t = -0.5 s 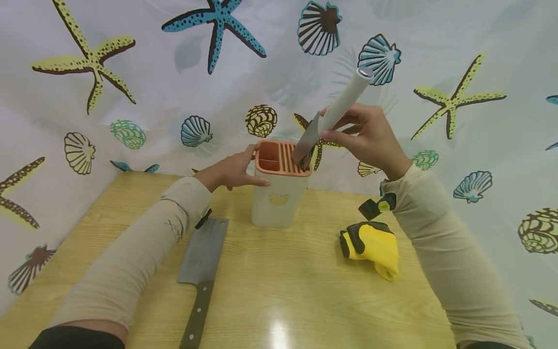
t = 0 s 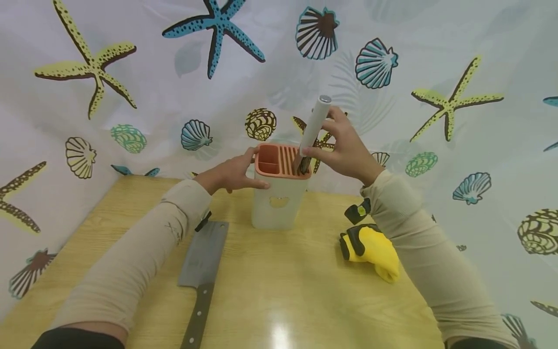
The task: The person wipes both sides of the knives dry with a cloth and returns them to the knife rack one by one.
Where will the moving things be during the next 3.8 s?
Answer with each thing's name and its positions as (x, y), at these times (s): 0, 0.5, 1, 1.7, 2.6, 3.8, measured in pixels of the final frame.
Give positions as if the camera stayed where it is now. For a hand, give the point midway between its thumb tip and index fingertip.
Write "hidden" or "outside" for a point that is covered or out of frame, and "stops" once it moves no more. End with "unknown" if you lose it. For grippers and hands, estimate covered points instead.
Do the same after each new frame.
white-handled knife: (310, 134) (302, 149) (297, 140) (297, 140) (297, 140) hidden
cleaver with dark handle: (204, 273) (204, 273) (204, 273) (203, 272) (227, 277) hidden
right hand: (304, 142) (298, 154) (291, 157) (212, 290) (241, 295) unknown

